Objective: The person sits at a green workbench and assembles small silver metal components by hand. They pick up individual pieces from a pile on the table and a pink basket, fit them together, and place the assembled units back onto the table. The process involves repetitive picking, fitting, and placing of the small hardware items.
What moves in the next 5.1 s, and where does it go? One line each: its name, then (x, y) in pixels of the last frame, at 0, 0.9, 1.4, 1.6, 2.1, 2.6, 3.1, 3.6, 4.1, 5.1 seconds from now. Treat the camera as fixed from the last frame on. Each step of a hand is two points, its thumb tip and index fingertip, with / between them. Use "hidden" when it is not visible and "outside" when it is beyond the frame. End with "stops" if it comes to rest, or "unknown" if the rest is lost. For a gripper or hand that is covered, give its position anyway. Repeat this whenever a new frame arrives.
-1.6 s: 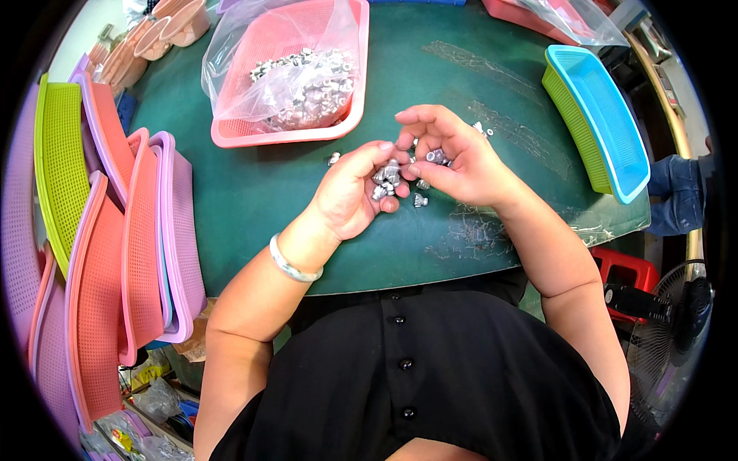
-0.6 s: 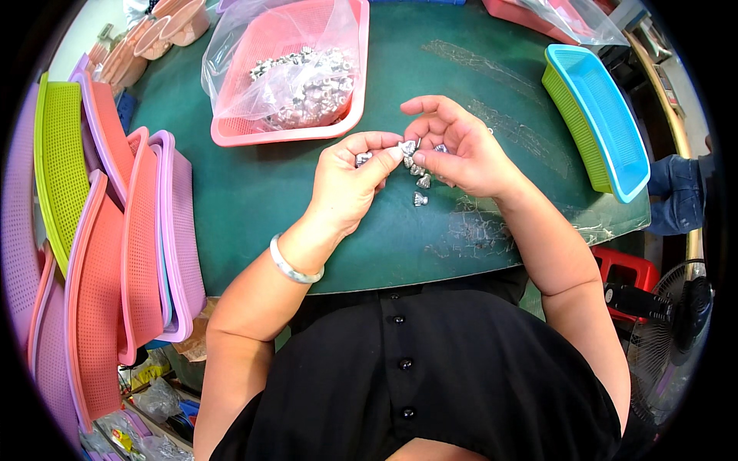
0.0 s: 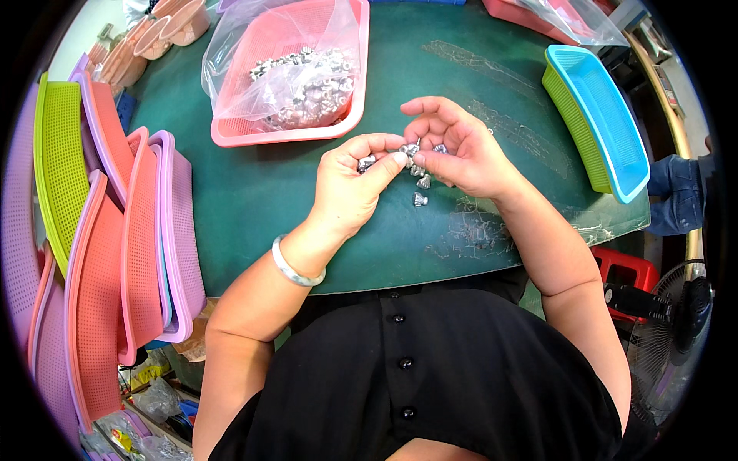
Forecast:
handful of small silver metal parts: (367, 164) (379, 164) (385, 163) (387, 164) (385, 188) (395, 190) (386, 186) stops
small bunch of silver metal parts: (441, 150) (447, 144) (446, 144) (447, 146) (439, 158) (429, 172) hidden hidden hidden hidden
left hand: (404, 154)/(404, 142) (364, 137)/(399, 134) (364, 140)/(403, 131) (355, 125)/(409, 133) (403, 157)/(406, 160) (419, 158)/(416, 174) (402, 149)/(414, 163) (392, 154)/(409, 161) (394, 152)/(411, 163) (400, 155)/(405, 162)
right hand: (419, 160)/(405, 112) (425, 147)/(412, 109) (428, 150)/(411, 114) (428, 153)/(412, 113) (424, 168)/(399, 114) (415, 181)/(387, 124) (423, 158)/(406, 104) (420, 156)/(406, 139) (418, 150)/(407, 143) (419, 151)/(402, 139)

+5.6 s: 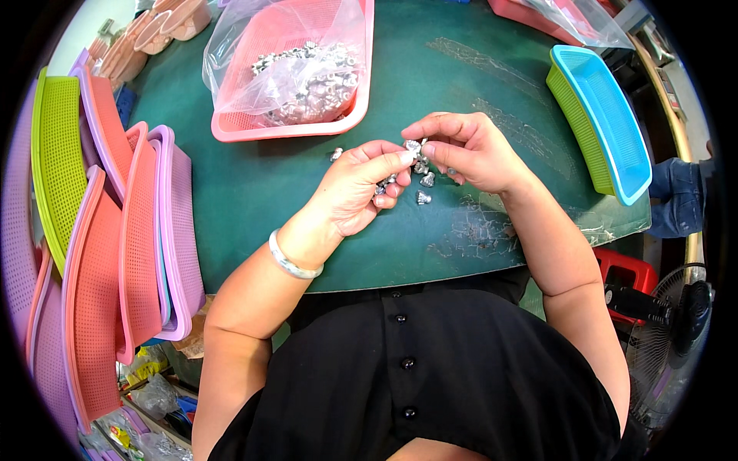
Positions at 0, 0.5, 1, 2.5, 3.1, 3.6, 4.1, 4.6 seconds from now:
left hand: (405, 154)/(407, 158) (402, 150)/(409, 161) (396, 146)/(405, 164) (400, 150)/(409, 157) (397, 149)/(410, 158) (399, 154)/(410, 166) (400, 149)/(408, 169) (393, 140)/(413, 167)

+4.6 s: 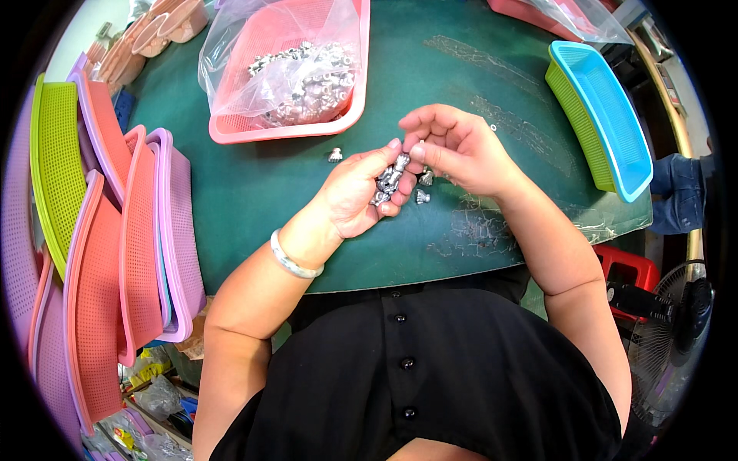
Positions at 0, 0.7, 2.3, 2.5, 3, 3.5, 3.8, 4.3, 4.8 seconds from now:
handful of small silver metal parts: (387, 182) (390, 185) (366, 161) (367, 159) (381, 170) (380, 167) (379, 165) (377, 163) (374, 161)
small bunch of silver metal parts: hidden (450, 163) (463, 166) (464, 166) (463, 158) (438, 159) (433, 156) (450, 145) hidden
left hand: (391, 139)/(411, 166) (403, 144)/(416, 160) (403, 153)/(403, 137) (404, 150)/(403, 138) (387, 132)/(405, 137) (437, 172)/(436, 185) (426, 168)/(429, 175) (412, 160)/(412, 153) (403, 158)/(403, 148)
right hand: (415, 151)/(403, 130) (434, 101)/(411, 122) (429, 132)/(415, 110) (429, 131)/(415, 111) (440, 105)/(418, 110) (440, 95)/(404, 103) (427, 126)/(409, 103) (433, 120)/(419, 109) (419, 146)/(409, 116)

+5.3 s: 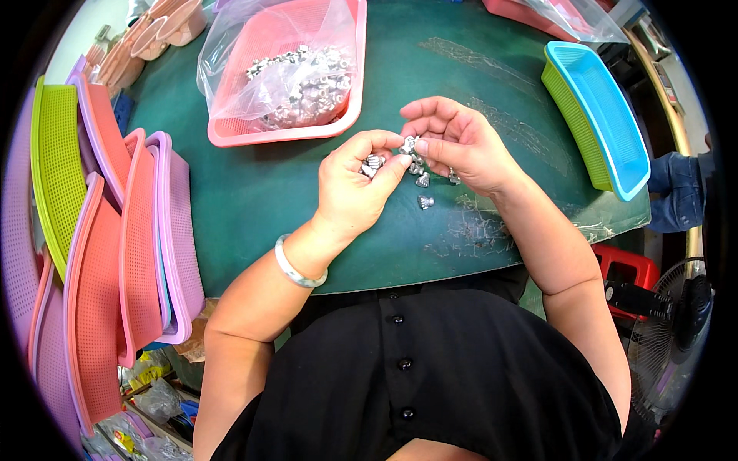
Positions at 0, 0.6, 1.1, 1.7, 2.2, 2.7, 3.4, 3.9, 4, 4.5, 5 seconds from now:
handful of small silver metal parts: (371, 166) (373, 170) (381, 179) (380, 178) (386, 180) (231, 21) hidden hidden hidden hidden hidden
pile of small silver metal parts: (417, 168) (417, 168) (417, 168) (417, 168) (417, 168) (417, 168) (425, 153) (430, 143) (431, 141) (484, 102) (468, 174)
few small silver metal fittings: (426, 202) (426, 202) (426, 202) (426, 202) (426, 202) (426, 202) hidden hidden hidden (446, 214) (429, 167)
left hand: (405, 161)/(401, 146) (377, 139)/(381, 143) (385, 152)/(391, 152) (383, 150)/(396, 151) (389, 141)/(399, 160) outside/(258, 7) (299, 64)/(296, 47) (372, 183)/(375, 178) (373, 181)/(373, 178) (446, 229)/(442, 199) (431, 175)/(427, 163)
right hand: (418, 144)/(406, 116) (432, 150)/(408, 92) (435, 141)/(412, 81) (437, 142)/(412, 80) (424, 145)/(409, 102) (460, 150)/(459, 98) (405, 161)/(412, 149) (406, 161)/(420, 151) (411, 136)/(425, 132) (496, 61)/(467, 66) (450, 182)/(447, 165)

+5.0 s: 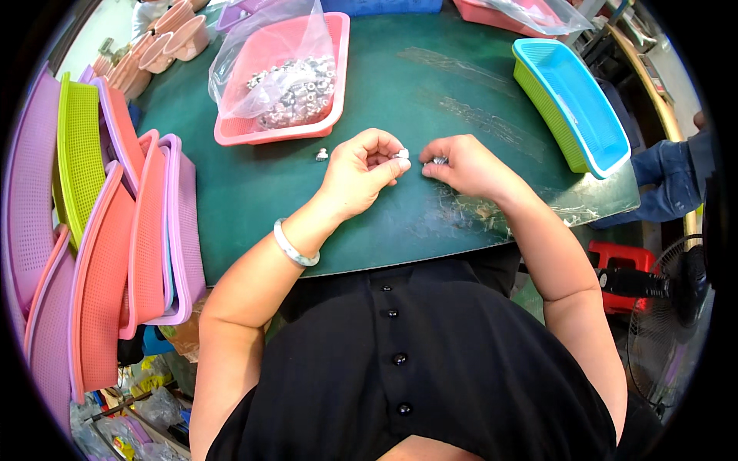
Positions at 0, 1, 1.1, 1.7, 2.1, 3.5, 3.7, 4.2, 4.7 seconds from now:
pile of small silver metal parts: (439, 160) (408, 128) (407, 128) (408, 128) (406, 136) stops
few small silver metal fittings: (401, 154) (381, 143) (380, 143) (377, 144) hidden (371, 176) (371, 177) (363, 168) (355, 159)
left hand: (407, 164)/(403, 153) (384, 156)/(380, 134) (383, 156)/(379, 136) (373, 147)/(376, 134) (381, 147)/(388, 154) (377, 149)/(384, 165) (376, 150)/(383, 165) (382, 147)/(386, 152) (386, 156)/(377, 149)
right hand: (427, 172)/(425, 159) (394, 143)/(386, 135) (393, 144)/(385, 134) (397, 145)/(385, 127) (394, 155)/(383, 133) (391, 154)/(385, 145) (391, 153)/(387, 147) (393, 151)/(387, 140) (395, 152)/(389, 142)

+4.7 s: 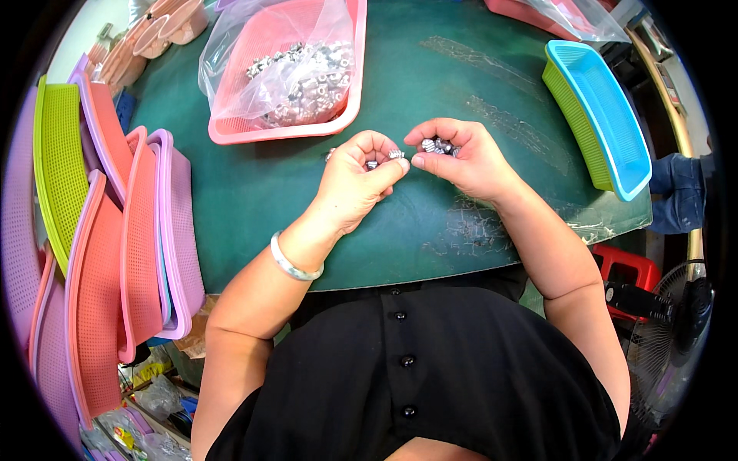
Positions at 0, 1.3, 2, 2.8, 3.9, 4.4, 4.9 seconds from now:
left hand: (407, 163)/(397, 154) (407, 154)/(405, 157) (401, 149)/(406, 152) (406, 166)/(408, 147) (402, 153)/(401, 152) stops
right hand: (417, 159)/(410, 146) (412, 168)/(405, 150) (417, 160)/(410, 129) (422, 159)/(412, 127) (415, 168)/(408, 139) stops

